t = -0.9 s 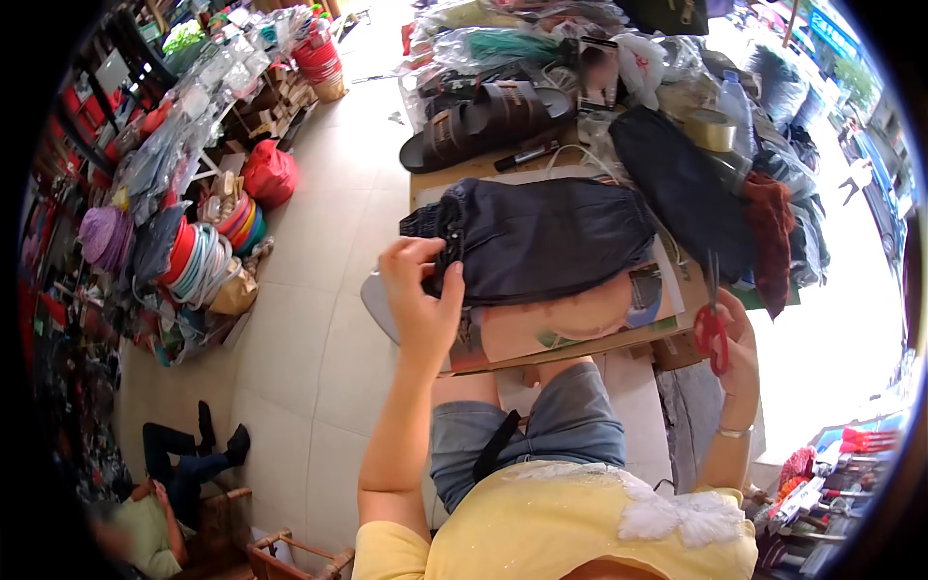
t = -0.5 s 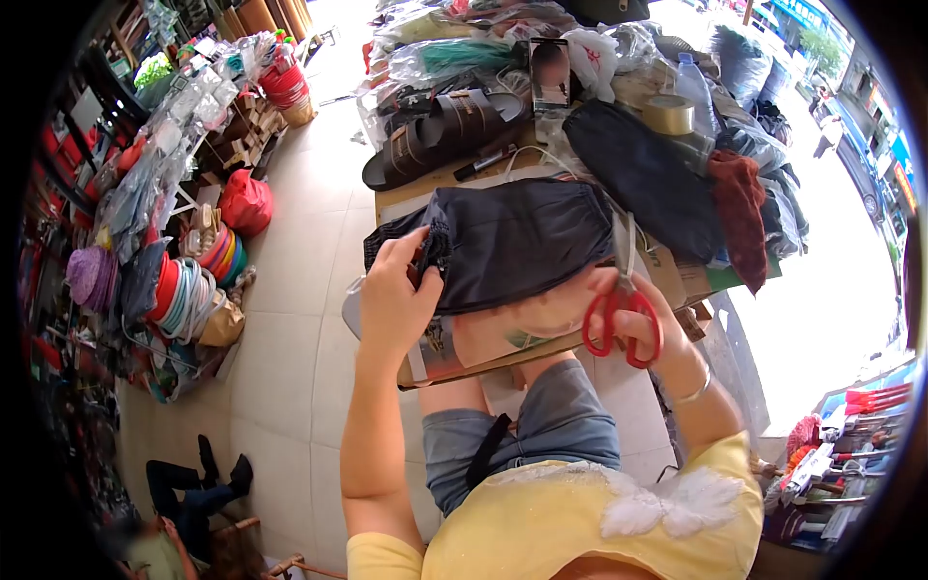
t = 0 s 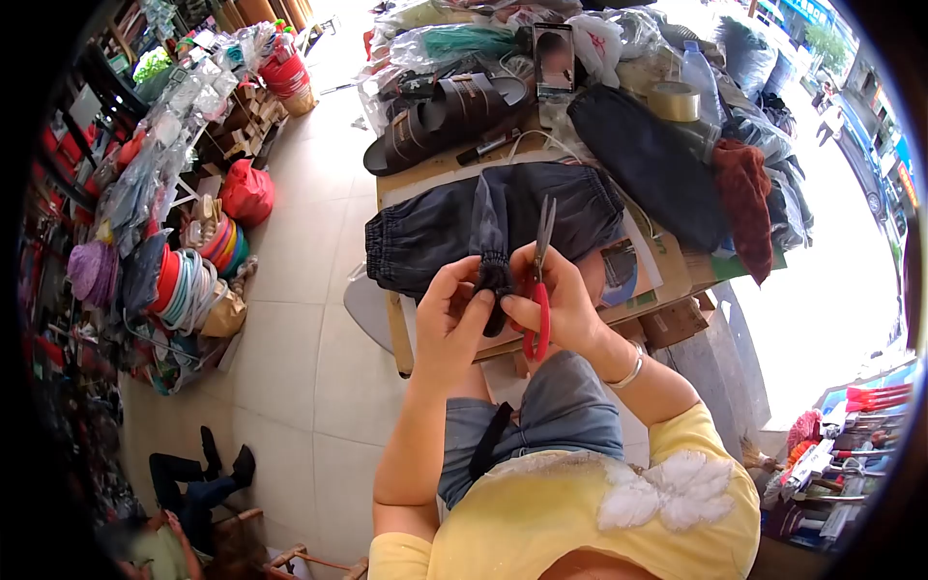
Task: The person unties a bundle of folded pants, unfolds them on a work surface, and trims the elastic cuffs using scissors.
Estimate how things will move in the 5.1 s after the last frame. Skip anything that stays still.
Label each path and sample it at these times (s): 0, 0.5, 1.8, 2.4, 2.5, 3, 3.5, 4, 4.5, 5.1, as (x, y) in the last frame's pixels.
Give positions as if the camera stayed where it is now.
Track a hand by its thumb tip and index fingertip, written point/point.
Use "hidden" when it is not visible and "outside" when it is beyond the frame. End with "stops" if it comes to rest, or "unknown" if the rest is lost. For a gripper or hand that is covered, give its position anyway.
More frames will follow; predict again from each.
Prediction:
red-handled scissors: (538, 283) (542, 278) (523, 296) (514, 302) (518, 302) (516, 295) (620, 223) (632, 226) stops
dark navy garment with elastic cuffs: (519, 213) (519, 211) (512, 213) (510, 213) (508, 217) (503, 223) (517, 224) (517, 221) (501, 215) (500, 216)
left hand: (488, 294)/(481, 258) (501, 288)/(488, 267) (474, 275)/(478, 268) (458, 275)/(462, 268) (458, 276)/(461, 270) (433, 275)/(433, 252) (439, 296)/(446, 261) (447, 292)/(447, 273) (459, 286)/(451, 275) (427, 273)/(434, 263)
right hand: (500, 309)/(512, 271) (511, 302)/(510, 275) (485, 317)/(503, 297) (483, 319)/(493, 297) (486, 315)/(492, 296) (490, 333)/(492, 282) (598, 242)/(635, 224) (648, 234)/(647, 216) (490, 301)/(489, 290) (509, 254)/(484, 256)

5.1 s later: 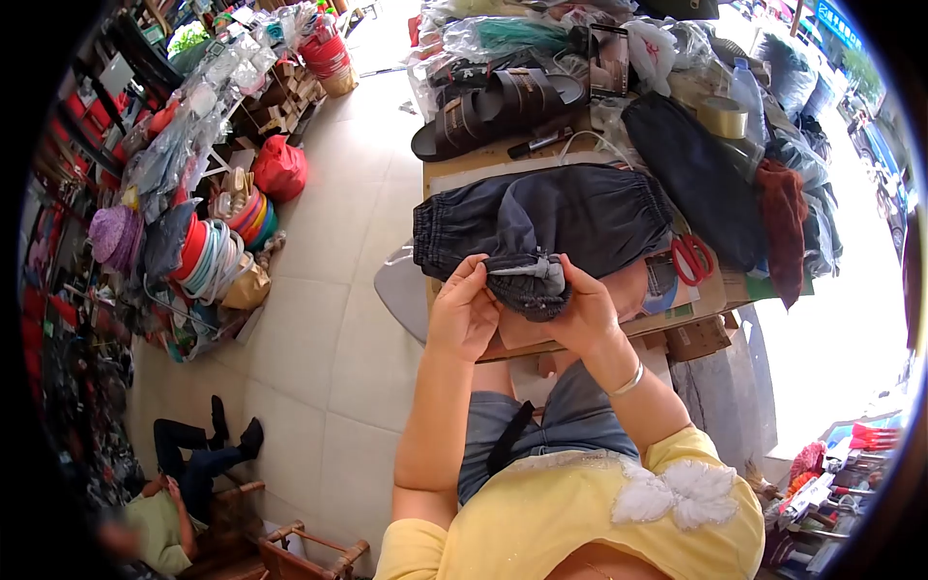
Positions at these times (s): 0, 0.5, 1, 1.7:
left hand: (478, 265)/(486, 255) (475, 265)/(481, 258) (509, 293)/(496, 277) (484, 294)/(480, 292)
right hand: (562, 253)/(537, 253) (540, 265)/(534, 276) (523, 288)/(515, 299) (517, 302)/(513, 307)

